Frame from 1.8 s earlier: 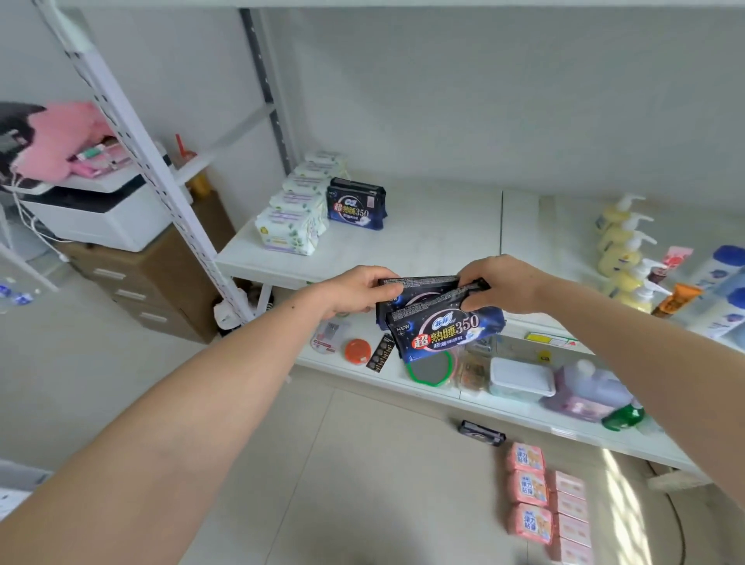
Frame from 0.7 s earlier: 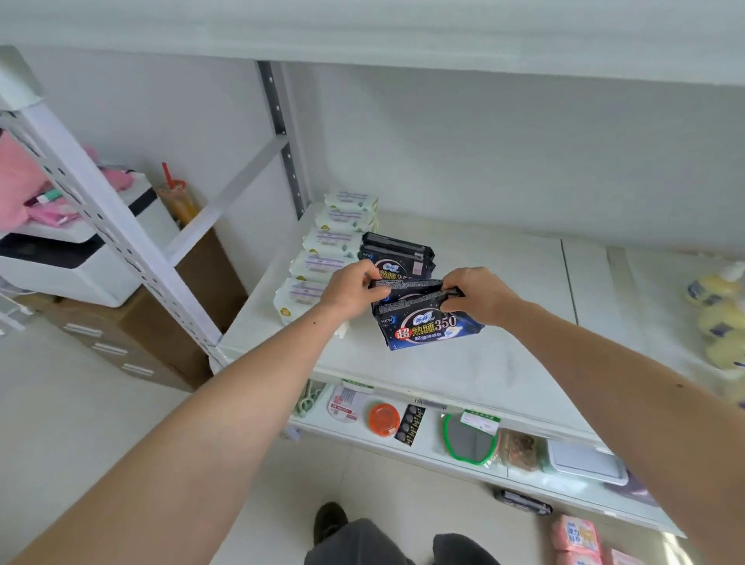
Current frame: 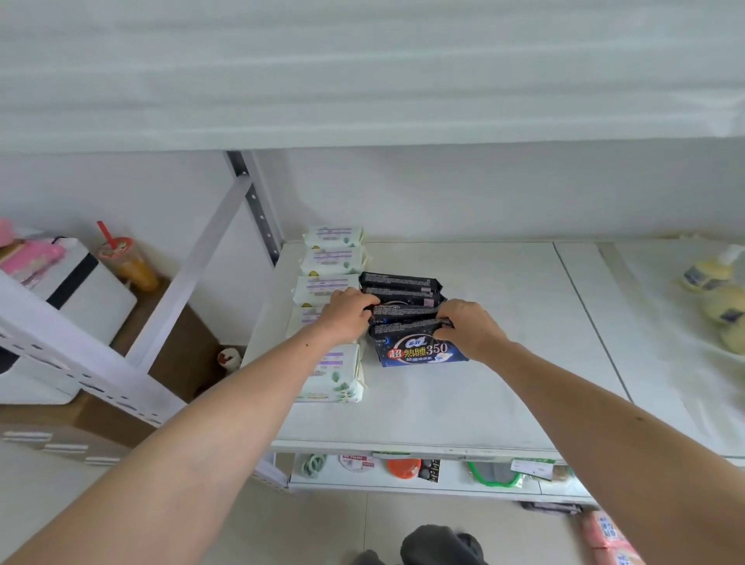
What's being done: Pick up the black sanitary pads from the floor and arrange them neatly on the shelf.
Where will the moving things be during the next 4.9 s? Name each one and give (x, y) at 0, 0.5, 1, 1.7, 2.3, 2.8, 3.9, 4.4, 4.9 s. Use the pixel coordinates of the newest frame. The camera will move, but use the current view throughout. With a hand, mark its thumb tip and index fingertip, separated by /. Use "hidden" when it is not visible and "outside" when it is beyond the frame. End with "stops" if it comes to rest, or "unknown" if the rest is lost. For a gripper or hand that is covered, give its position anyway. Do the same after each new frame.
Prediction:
black sanitary pad pack: (416, 344) (403, 348) (400, 349) (404, 347) (392, 339) stops
left hand: (366, 307)/(378, 299) (355, 312)/(372, 301) (361, 313)/(372, 302) (369, 300)/(377, 291) (446, 333)/(453, 323) (595, 462)/(600, 446) outside (559, 545)/(548, 524) (542, 521)/(525, 497)
right hand: (441, 328)/(442, 325) (425, 344)/(425, 330) (420, 345)/(419, 324) (429, 348)/(434, 312) (506, 387)/(522, 349) (692, 538)/(695, 493) outside (609, 555)/(603, 535) (565, 518)/(561, 496)

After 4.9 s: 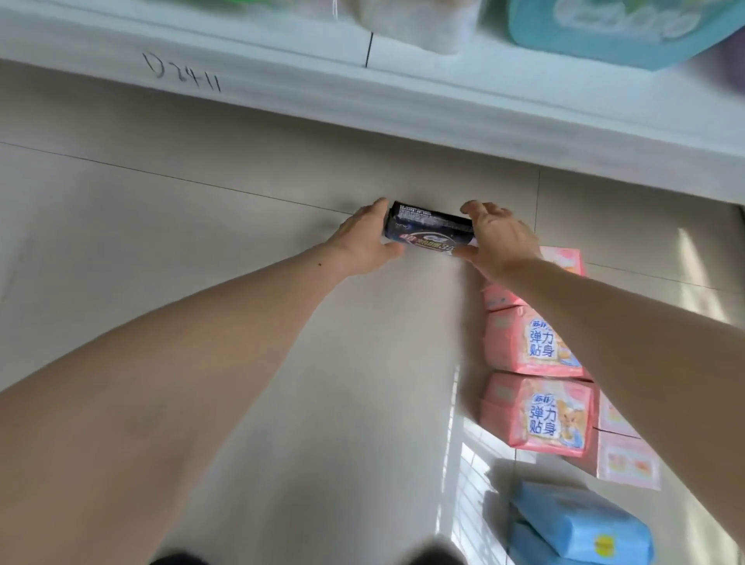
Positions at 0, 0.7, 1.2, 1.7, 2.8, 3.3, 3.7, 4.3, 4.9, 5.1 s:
black sanitary pad pack: (430, 228) (421, 254) hidden hidden hidden hidden hidden hidden hidden hidden
left hand: (401, 242)/(386, 202) (381, 263)/(368, 219) unknown
right hand: (456, 248)/(465, 210) (447, 253)/(454, 237) unknown

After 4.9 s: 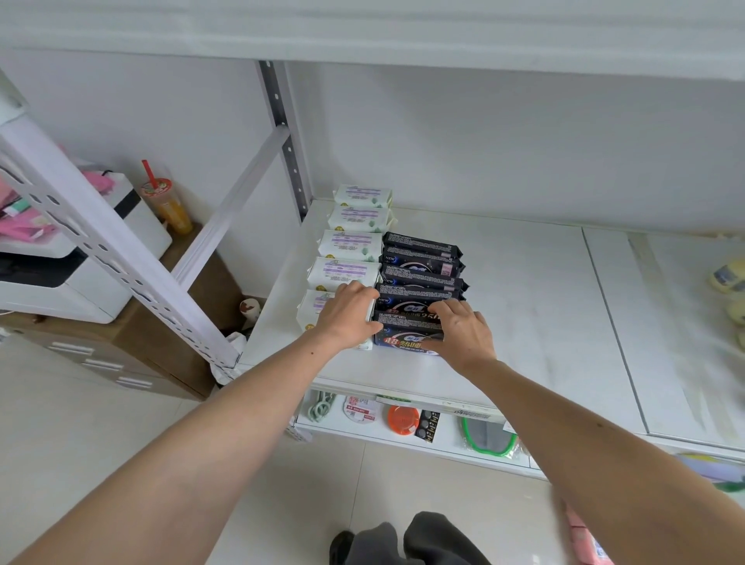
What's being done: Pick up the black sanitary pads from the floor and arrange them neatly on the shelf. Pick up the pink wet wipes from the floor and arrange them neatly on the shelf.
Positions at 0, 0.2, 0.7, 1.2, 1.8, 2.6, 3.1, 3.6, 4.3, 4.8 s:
black sanitary pad pack: (407, 333) (409, 335) (422, 338) stops
pink wet wipes pack with bear: (598, 545) (598, 545) (598, 545) (598, 545) (598, 545) (598, 545) (598, 545) (598, 545) (589, 544) (581, 546)
left hand: (381, 321)/(377, 289) (384, 317)/(381, 285) (432, 321)/(426, 290) (486, 373)/(486, 344) (624, 548)/(624, 510) outside outside outside/(607, 548) outside/(587, 546) outside/(577, 549)
right hand: (422, 339)/(430, 307) (426, 336)/(435, 303) (474, 344)/(478, 312) (548, 403)/(558, 373) outside outside outside outside outside outside

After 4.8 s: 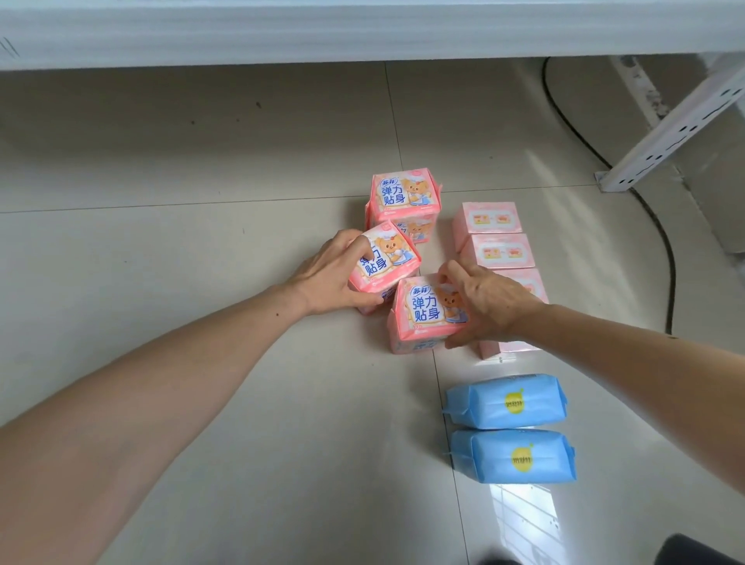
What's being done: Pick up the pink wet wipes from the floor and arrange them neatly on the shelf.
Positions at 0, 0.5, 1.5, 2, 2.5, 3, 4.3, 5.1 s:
pink wet wipes pack with bear: (382, 261) (347, 247) hidden hidden hidden hidden hidden hidden
pink wet wipes pack with bear: (427, 312) (444, 264) hidden hidden hidden hidden hidden hidden
left hand: (379, 301)/(366, 260) (353, 287)/(316, 231) unknown
right hand: (446, 345)/(441, 283) (474, 300)/(463, 217) unknown

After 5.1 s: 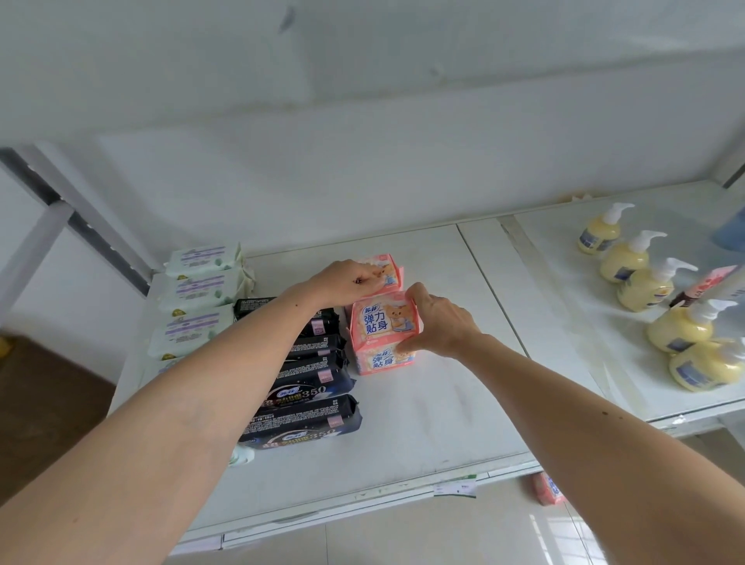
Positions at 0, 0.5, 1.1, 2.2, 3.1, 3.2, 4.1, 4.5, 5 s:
pink wet wipes pack with bear: (382, 276) (380, 275) (363, 272) stops
pink wet wipes pack with bear: (548, 488) (548, 488) (548, 488) (548, 488) (548, 488) (548, 488) (554, 485) (569, 500) (651, 525)
left hand: (384, 283)/(384, 275) (383, 284)/(383, 284) (418, 296)/(419, 281) outside (598, 536)/(583, 513) (587, 532)/(567, 503) (566, 513)/(549, 478) (577, 527)/(563, 487) (666, 562)/(634, 502)
right hand: (397, 348)/(409, 304) (393, 349)/(405, 304) (448, 358)/(452, 309) outside (643, 537)/(629, 494) (626, 533)/(613, 487) (572, 502)/(556, 463) (592, 520)/(572, 476) (693, 553)/(657, 496)

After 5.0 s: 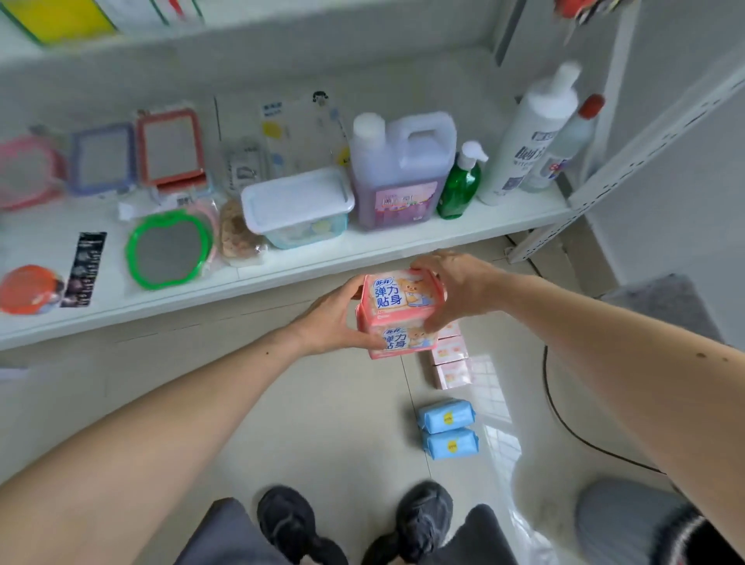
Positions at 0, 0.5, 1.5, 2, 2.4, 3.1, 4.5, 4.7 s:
pink wet wipes pack with bear: (399, 311) (365, 150) hidden hidden outside outside outside outside
left hand: (384, 347)/(379, 282) (290, 263)/(299, 85) unknown
right hand: (424, 333)/(413, 274) (467, 194)/(406, 19) unknown

